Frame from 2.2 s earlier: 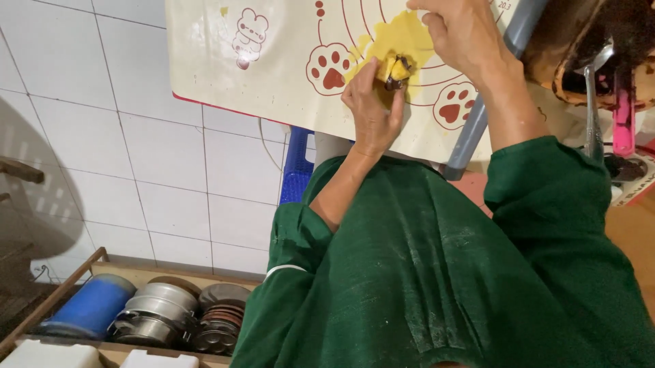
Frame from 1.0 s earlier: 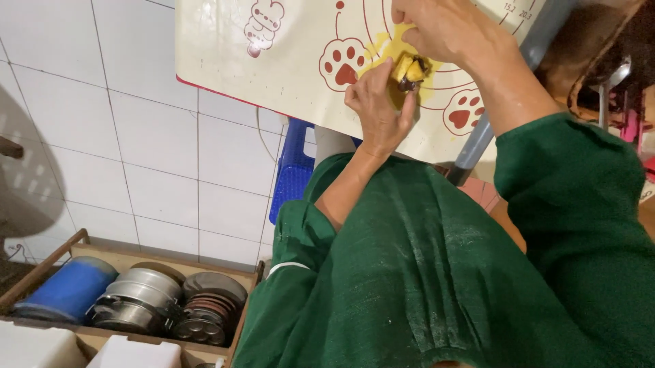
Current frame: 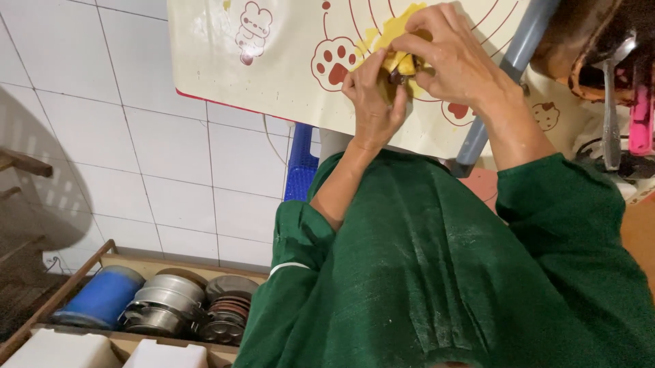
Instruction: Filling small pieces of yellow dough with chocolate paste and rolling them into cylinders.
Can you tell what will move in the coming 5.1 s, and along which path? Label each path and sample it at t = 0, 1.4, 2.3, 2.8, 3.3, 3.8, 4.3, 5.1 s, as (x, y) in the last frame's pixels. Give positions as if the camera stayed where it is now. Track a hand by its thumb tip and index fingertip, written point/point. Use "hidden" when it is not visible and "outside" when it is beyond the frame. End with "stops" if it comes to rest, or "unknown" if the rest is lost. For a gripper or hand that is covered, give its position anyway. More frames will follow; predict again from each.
yellow dough sheet: (396, 43) (396, 43) (396, 43) (396, 43) (396, 43) (418, 45) (423, 46) (438, 43)
banana piece with chocolate paste: (402, 66) (399, 76) (402, 73) (403, 67) (412, 65) (414, 65) (417, 65) (420, 65)
left hand: (402, 84)/(382, 52) (409, 86)/(375, 55) (369, 102)/(359, 78) (376, 102)/(356, 84) (372, 100)/(385, 91) (379, 98)/(392, 86) (381, 99)/(395, 89) (406, 89)/(421, 73)
right hand: (425, 68)/(400, 49) (421, 82)/(393, 64) (407, 79)/(401, 56) (400, 77)/(406, 49) (411, 76)/(417, 45) (412, 83)/(422, 42) (418, 82)/(427, 43) (436, 98)/(432, 43)

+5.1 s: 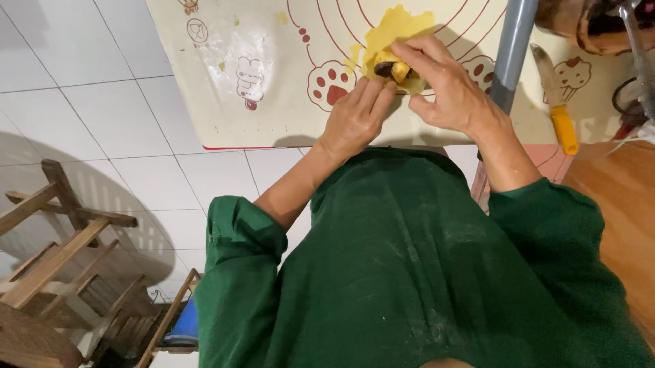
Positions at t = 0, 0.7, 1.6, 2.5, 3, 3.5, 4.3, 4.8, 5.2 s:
yellow dough sheet: (394, 49) (396, 46) (395, 48) (390, 50) (393, 51) (393, 51) (389, 52) (393, 66) (389, 70)
left hand: (386, 95)/(392, 79) (394, 81)/(398, 66) (386, 100)/(391, 86) (403, 109)/(404, 74) (393, 96)/(406, 69) (393, 97)/(408, 72) (392, 95)/(408, 72) (389, 89)/(401, 71) (389, 88)/(401, 74)
right hand: (421, 94)/(395, 48) (410, 88)/(393, 47) (409, 79)/(393, 51) (408, 57)/(388, 47) (427, 42)/(422, 1) (418, 45)/(418, 15) (408, 40)/(410, 18) (405, 52)/(398, 41) (405, 75)/(395, 61)

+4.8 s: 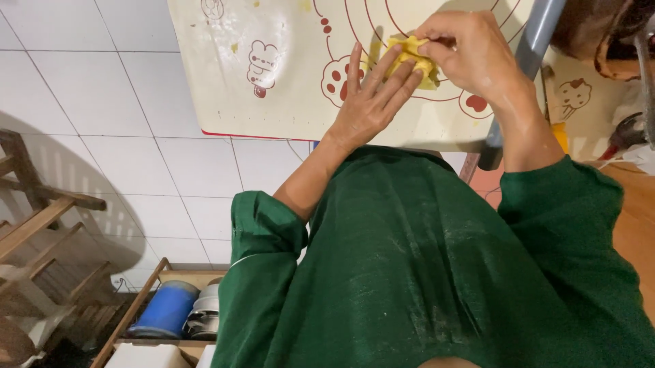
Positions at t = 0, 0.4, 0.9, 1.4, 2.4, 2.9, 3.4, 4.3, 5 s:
yellow dough sheet: (410, 61) (406, 65) (415, 73) (414, 76) (422, 81) (428, 85) (427, 85) (417, 77) (400, 75)
left hand: (404, 84)/(420, 67) (403, 84)/(419, 70) (409, 88)/(410, 78) (413, 91)/(424, 73) (417, 100)/(430, 85) (415, 102)/(428, 88) (414, 103)/(431, 88) (425, 106)/(426, 93) (401, 100)/(388, 70)
right hand: (426, 48)/(420, 36) (424, 70)/(417, 55) (416, 95)/(422, 77) (431, 96)/(436, 74) (450, 85)/(433, 74) (442, 85)/(428, 80) (431, 99)/(438, 98) (437, 87)/(431, 82) (442, 50)/(431, 47)

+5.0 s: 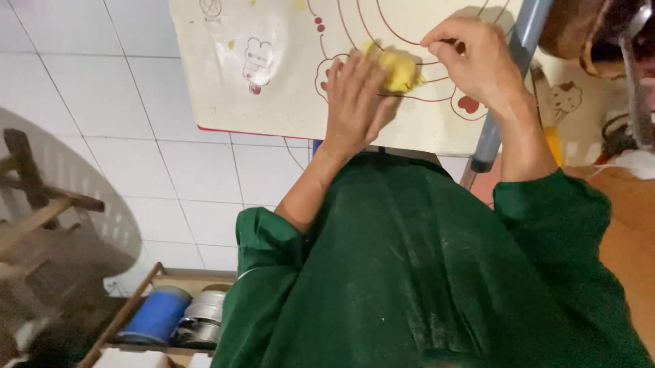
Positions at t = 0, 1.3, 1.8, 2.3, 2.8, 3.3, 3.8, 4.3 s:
yellow dough sheet: (396, 71) (398, 81) stops
left hand: (396, 96)/(384, 66) (372, 72)/(365, 72) (371, 89)/(375, 72) (373, 103)/(372, 79) (370, 101)/(373, 74) (372, 103)/(373, 75) (372, 105)/(379, 70) (376, 98)/(376, 72)
right hand: (438, 47)/(427, 44) (394, 54)/(398, 52) (400, 58)/(397, 51) (393, 59)/(390, 56) (395, 56)/(398, 60) (390, 70)/(403, 57) (397, 60)/(400, 59) (393, 57)/(394, 54)

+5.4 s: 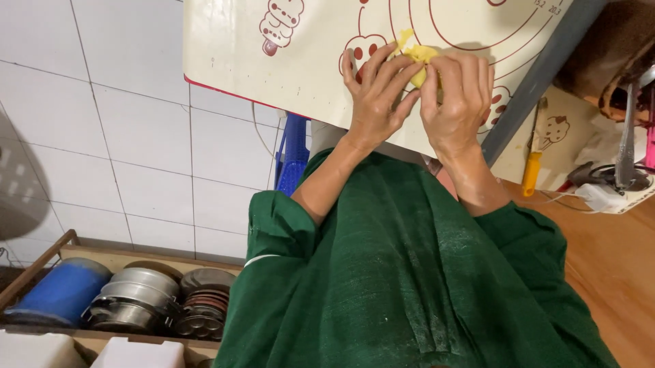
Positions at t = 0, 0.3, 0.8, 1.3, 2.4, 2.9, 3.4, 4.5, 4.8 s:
yellow dough sheet: (423, 64) (427, 63) (431, 75) (436, 85) (433, 81) (434, 82) (418, 80) (415, 84) (411, 80)
left hand: (421, 89)/(422, 65) (419, 87)/(417, 60) (427, 96)/(431, 67) (429, 103)/(446, 81) (429, 107)/(445, 93) (425, 105)/(451, 84) (393, 106)/(399, 79) (410, 102)/(398, 68) (403, 104)/(388, 72)
right hand: (431, 68)/(431, 61) (417, 84)/(419, 72) (463, 107)/(456, 82) (446, 109)/(452, 87) (426, 119)/(434, 91) (442, 124)/(444, 79) (455, 66)/(454, 56) (405, 63)/(413, 53) (448, 91)/(431, 47)

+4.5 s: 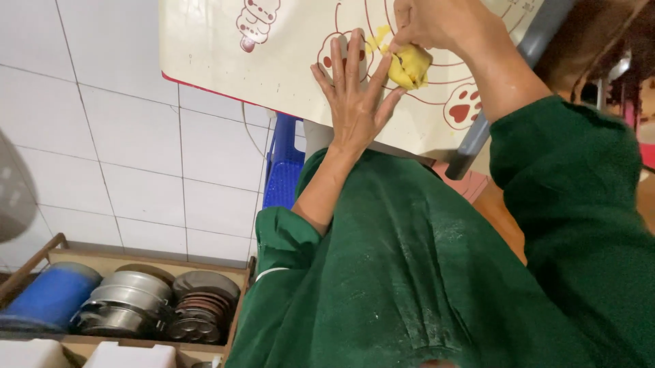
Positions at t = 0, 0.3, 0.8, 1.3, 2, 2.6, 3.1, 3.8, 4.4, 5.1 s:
yellow dough sheet: (409, 66) (404, 62) (409, 64) (420, 68) (418, 78) (414, 79) (412, 79) (413, 82) (410, 91) (405, 92)
left hand: (404, 86)/(391, 51) (397, 88)/(380, 55) (397, 95)/(383, 67) (402, 77)/(398, 60) (400, 94)/(412, 78) (402, 95)/(413, 74) (402, 96)/(413, 76) (409, 95)/(412, 78) (404, 92)/(412, 67) (404, 109)/(404, 79)
right hand: (398, 46)/(405, 35) (442, 72)/(422, 26) (407, 81)/(417, 39) (413, 80)/(432, 49) (409, 94)/(432, 76) (436, 79)/(434, 77) (424, 76)/(425, 71) (435, 76)/(441, 70) (416, 75)/(435, 81) (404, 79)/(432, 78)

